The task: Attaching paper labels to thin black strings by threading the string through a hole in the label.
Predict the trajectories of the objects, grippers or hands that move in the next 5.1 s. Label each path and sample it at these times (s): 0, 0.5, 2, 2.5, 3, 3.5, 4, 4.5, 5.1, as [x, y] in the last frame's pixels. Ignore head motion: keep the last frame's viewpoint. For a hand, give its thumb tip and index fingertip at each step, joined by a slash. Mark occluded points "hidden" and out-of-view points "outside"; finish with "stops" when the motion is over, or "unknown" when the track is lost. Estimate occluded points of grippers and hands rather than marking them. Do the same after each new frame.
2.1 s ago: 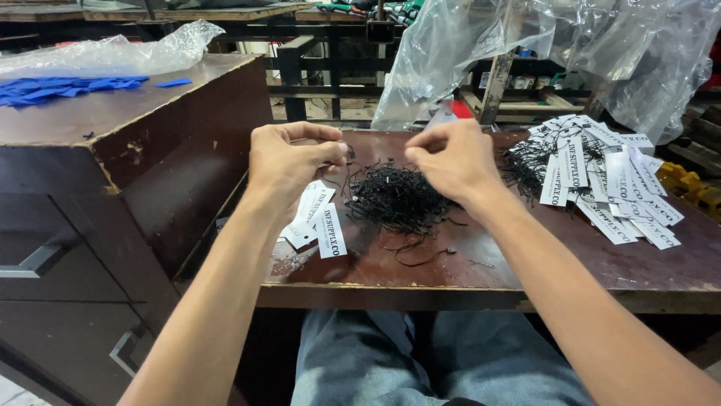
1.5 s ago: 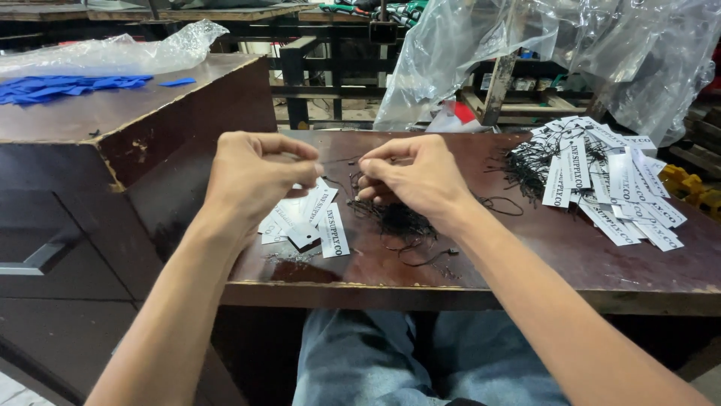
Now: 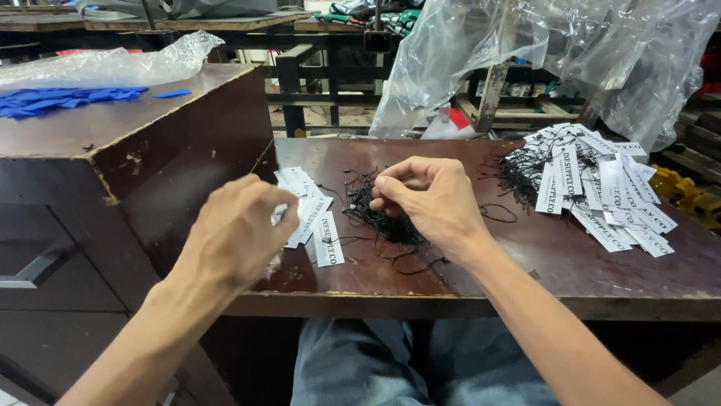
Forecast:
white paper label: [278, 214] [340, 181] [367, 191] [361, 209] [353, 193] [353, 167] [371, 170] [378, 164] [404, 159]
thin black string: [373, 188] [370, 183] [380, 177] [378, 179] [346, 158] [317, 148] [324, 162] [312, 164] [316, 175]
left hand: [291, 210]/[295, 210] [321, 178]/[333, 157] [372, 179]/[379, 162] [369, 186]/[378, 178] [348, 157]/[345, 149] [325, 160]/[325, 148] [316, 177]/[316, 167] [283, 185]/[281, 172] [265, 197]/[259, 201]
right hand: [374, 184]/[370, 181] [377, 181]/[375, 168] [380, 168]/[382, 161] [382, 171]/[380, 164] [376, 179]/[388, 182] [378, 182]/[380, 174] [402, 179]/[397, 168] [407, 173]/[407, 164] [435, 170]/[428, 161]

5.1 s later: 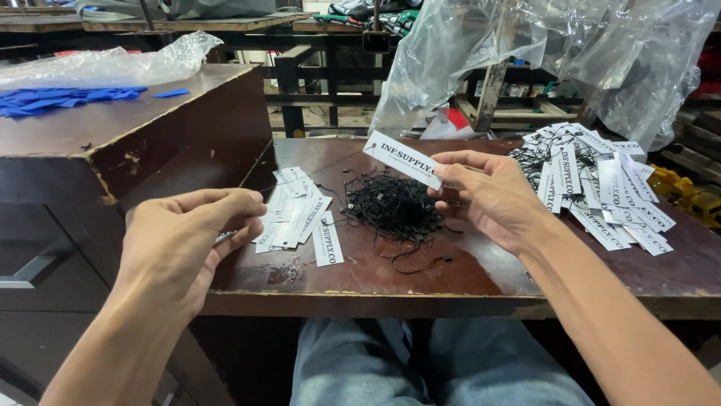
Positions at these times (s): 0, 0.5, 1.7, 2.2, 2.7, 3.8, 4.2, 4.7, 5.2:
white paper label: [403, 159] [422, 156] [613, 142] [609, 148] stops
thin black string: [315, 175] [322, 177] [567, 137] hidden hidden hidden hidden hidden hidden
thin black string: hidden hidden hidden hidden hidden hidden [390, 185] [375, 187] [385, 175]
left hand: [264, 197]/[258, 200] [268, 210]/[264, 213] [309, 197]/[313, 223] [311, 200]/[312, 222] [299, 195]/[307, 230] [292, 203]/[307, 232] [296, 203]/[309, 229] [297, 203]/[310, 228] [392, 182]/[387, 155]
right hand: [434, 170]/[427, 161] [452, 171]/[444, 162] [635, 159]/[637, 156] [624, 156]/[638, 161] [500, 183]/[496, 183] [380, 194]/[384, 191] [385, 170]/[384, 178] [375, 185]/[374, 180] [385, 169]/[384, 165]

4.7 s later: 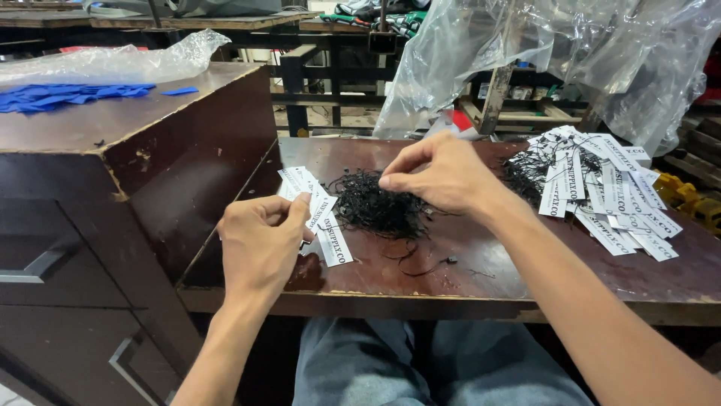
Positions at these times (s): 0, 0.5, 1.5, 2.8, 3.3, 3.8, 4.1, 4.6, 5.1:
thin black string: [381, 188] [392, 177] [397, 173] [360, 152] [362, 156] [393, 163] [420, 149] [426, 180] [423, 185]
left hand: [303, 203]/[316, 228] [398, 183]/[393, 157] [377, 188]/[382, 159] [318, 183]/[320, 167] [320, 179]/[314, 165] [293, 204]/[289, 189] [307, 248]/[306, 238] [308, 193]/[297, 183] [283, 167]/[284, 170]
right hand: [381, 187]/[380, 181] [392, 171]/[391, 166] [404, 166]/[400, 166] [403, 139]/[401, 134] [411, 153]/[413, 149] [409, 163]/[410, 154] [426, 142]/[424, 140] [434, 166]/[441, 165] [429, 176]/[448, 180]

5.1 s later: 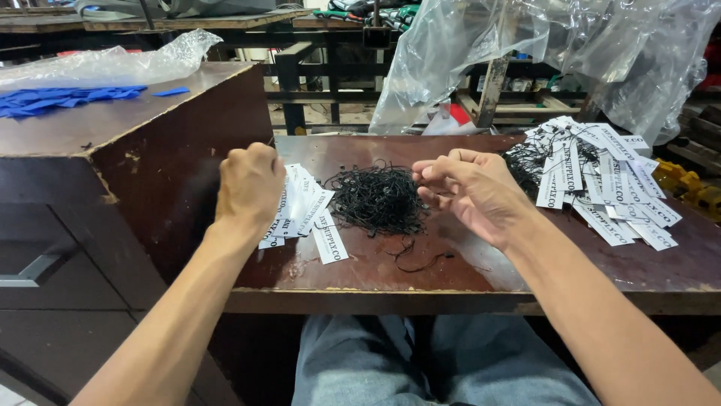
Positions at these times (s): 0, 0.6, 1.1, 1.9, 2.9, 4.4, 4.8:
white paper label: hidden [287, 161] [342, 166] [366, 170] [356, 197] [356, 191] [348, 175]
thin black string: [417, 180] [381, 194] [370, 185] [377, 175] [382, 171] [342, 163] [318, 155]
left hand: [277, 166]/[279, 169] [298, 164]/[302, 155] [343, 174]/[353, 163] [360, 171]/[376, 163] [373, 175]/[388, 165] [337, 168]/[340, 165] [321, 157]/[317, 166]
right hand: [422, 171]/[442, 175] [382, 185]/[386, 183] [371, 182]/[372, 176] [373, 176]/[371, 173] [376, 175]/[373, 189] [377, 186]/[380, 187] [384, 199]/[391, 189]

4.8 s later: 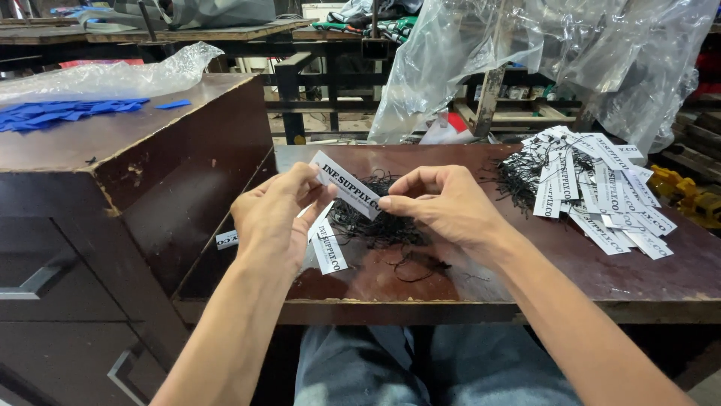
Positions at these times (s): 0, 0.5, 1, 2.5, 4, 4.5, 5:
white paper label: [347, 185] [357, 173] [387, 167] [383, 179] [619, 139] [588, 149] [569, 165]
thin black string: [318, 166] [319, 164] [318, 163] [313, 165] [577, 137] hidden hidden
left hand: [321, 168]/[316, 177] [315, 171]/[313, 178] [280, 177]/[279, 182] [296, 168]/[300, 169] [383, 219]/[385, 221] [306, 209]/[311, 220] [305, 213]/[314, 231]
right hand: [382, 209]/[390, 198] [385, 191]/[388, 188] [414, 182]/[414, 179] [414, 191]/[412, 187] [639, 157]/[642, 154] [608, 158]/[624, 160] [595, 159]/[609, 159]

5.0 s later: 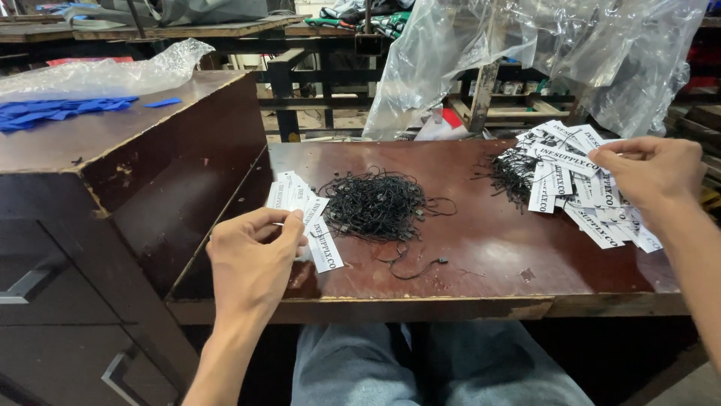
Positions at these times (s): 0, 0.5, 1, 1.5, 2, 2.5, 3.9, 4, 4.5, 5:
thin black string: hidden hidden hidden hidden [375, 170] [367, 146] [297, 151] [301, 153] [314, 173] [310, 184]
left hand: [300, 212]/[309, 230] [300, 216]/[311, 230] [301, 211]/[300, 213] [301, 207]/[298, 206] [343, 179]/[351, 176] [359, 151]/[369, 142] [295, 130]/[296, 125] [301, 130]/[303, 126] [317, 160]/[312, 150] [299, 164]/[297, 157]
right hand: [588, 154]/[602, 154] [506, 161]/[509, 162] [441, 207]/[441, 198] [379, 192]/[375, 182] [384, 165]/[374, 160] [374, 151]/[366, 145] [400, 195]/[396, 175] [374, 185]/[368, 168] [323, 190]/[317, 176] [359, 187]/[356, 177]

